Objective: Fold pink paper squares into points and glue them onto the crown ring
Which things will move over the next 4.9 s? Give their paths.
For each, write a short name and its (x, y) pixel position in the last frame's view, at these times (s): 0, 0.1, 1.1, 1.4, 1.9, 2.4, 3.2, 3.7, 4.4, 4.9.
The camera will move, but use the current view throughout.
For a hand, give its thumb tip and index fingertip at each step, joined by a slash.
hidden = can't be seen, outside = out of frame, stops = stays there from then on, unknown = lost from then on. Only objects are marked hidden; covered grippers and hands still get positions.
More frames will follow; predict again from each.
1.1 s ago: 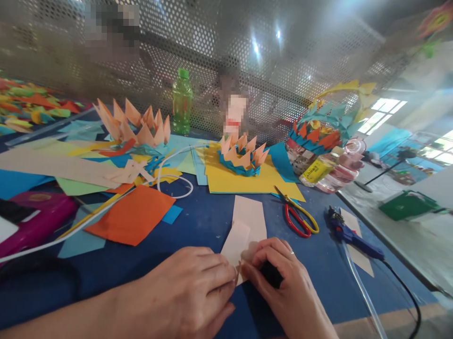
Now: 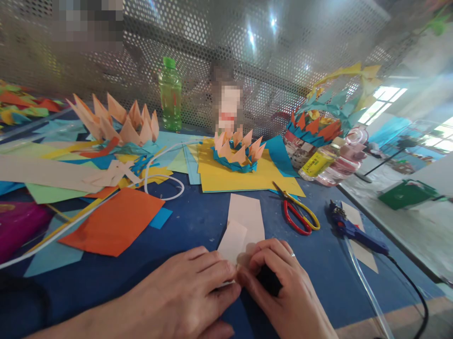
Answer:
folded pale pink paper square: (236, 251) (236, 251) (235, 259) (234, 260) (234, 261) (236, 262) (235, 257) (237, 257) (235, 258) (234, 260)
left hand: (254, 321)/(257, 296) (256, 322)/(257, 297) (212, 273)/(254, 269) (224, 272)/(238, 288) (244, 270)/(246, 284) (247, 267)/(243, 280) (244, 264)/(245, 270) (250, 299)/(245, 292) (257, 329)/(249, 295) (255, 331)/(257, 299)
right hand: (263, 269)/(270, 281) (264, 269)/(271, 279) (282, 268)/(268, 270) (287, 275)/(265, 288) (287, 300)/(252, 313) (283, 305)/(259, 329) (264, 303)/(252, 317) (263, 299)/(256, 315) (276, 295)/(254, 298) (265, 268)/(266, 277)

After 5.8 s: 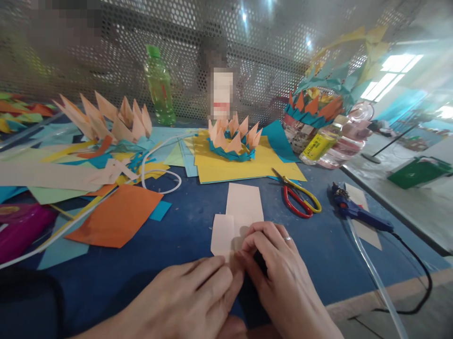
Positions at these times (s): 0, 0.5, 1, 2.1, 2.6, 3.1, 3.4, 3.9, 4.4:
folded pale pink paper square: (234, 245) (234, 244) (233, 244) (231, 245) (231, 223) (225, 235) (225, 245) (230, 254) (233, 254)
left hand: (255, 308)/(259, 279) (258, 311)/(253, 289) (257, 322)/(254, 294) (248, 311)/(256, 305) (246, 296)/(247, 293) (223, 264)/(240, 268) (231, 269)/(239, 274) (233, 264)/(234, 280) (243, 261)/(237, 272)
right hand: (263, 248)/(263, 257) (274, 246)/(263, 240) (258, 260)/(262, 241) (287, 233)/(268, 213) (274, 236)/(266, 240) (262, 261)/(259, 258) (252, 274)/(246, 282) (289, 290)/(252, 290) (265, 292)/(254, 295)

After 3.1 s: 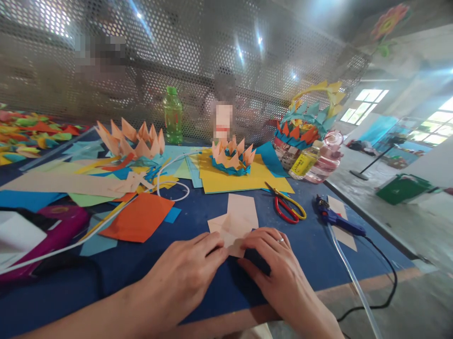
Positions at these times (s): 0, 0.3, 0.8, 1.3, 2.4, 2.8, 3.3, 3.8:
folded pale pink paper square: (231, 234) (231, 241) (235, 248) stops
left hand: (229, 257)/(242, 262) (235, 260)/(242, 266) (238, 256)/(238, 270) (245, 255)/(240, 264) (242, 255)/(243, 262) (237, 251)/(246, 258) (224, 257)/(248, 245) (234, 270)/(247, 276)
right hand: (261, 256)/(258, 252) (253, 263)/(248, 268) (282, 276)/(253, 275) (263, 278)/(255, 281) (260, 273)/(253, 277) (261, 272)/(252, 276) (261, 277)/(251, 279) (290, 274)/(263, 255)

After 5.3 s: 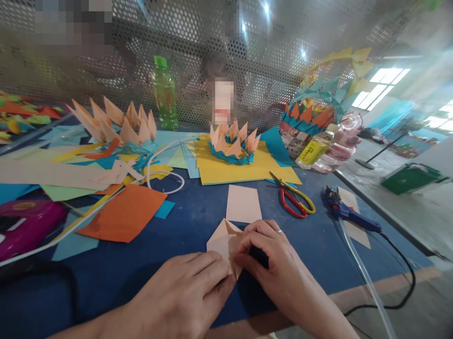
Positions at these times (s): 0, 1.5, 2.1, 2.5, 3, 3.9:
left hand: (234, 285)/(254, 288) (245, 290)/(252, 290) (230, 299)/(264, 290) (231, 264)/(253, 266) (238, 258)/(243, 265) (240, 253)/(243, 266)
right hand: (256, 253)/(259, 260) (272, 244)/(265, 241) (275, 241)/(264, 239) (280, 275)/(254, 276) (271, 286)/(248, 277) (270, 291)/(252, 280)

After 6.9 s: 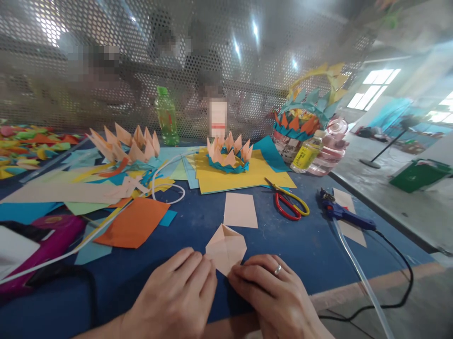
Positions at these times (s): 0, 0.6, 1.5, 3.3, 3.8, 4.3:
folded pale pink paper square: (226, 250) (223, 253) (216, 251) (235, 262) stops
left hand: (220, 284)/(234, 272) (234, 233)/(251, 232) (222, 229)/(229, 236) (217, 286)/(228, 300) (216, 287)/(236, 294) (217, 280)/(236, 288)
right hand: (260, 291)/(244, 278) (271, 288)/(244, 284) (235, 277)/(226, 268) (255, 278)/(251, 286) (257, 264)/(259, 276) (259, 265)/(263, 277)

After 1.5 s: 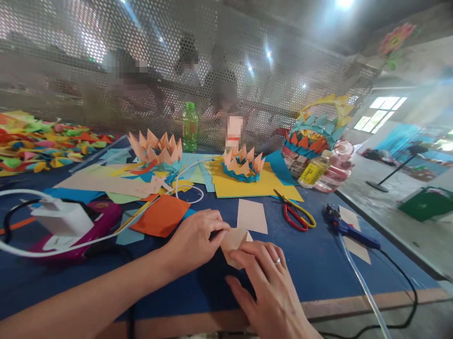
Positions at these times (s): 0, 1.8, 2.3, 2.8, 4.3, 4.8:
folded pale pink paper square: (236, 246) (252, 257) (252, 256) (253, 255) (255, 259) (254, 254)
left hand: (240, 228)/(245, 235) (238, 274)/(249, 287) (236, 275)/(254, 283) (238, 269)/(255, 278) unknown
right hand: (253, 269)/(247, 260) (269, 274)/(266, 280) (270, 263)/(272, 273) (272, 264)/(275, 275) (274, 267)/(278, 275) (280, 264)/(276, 249)

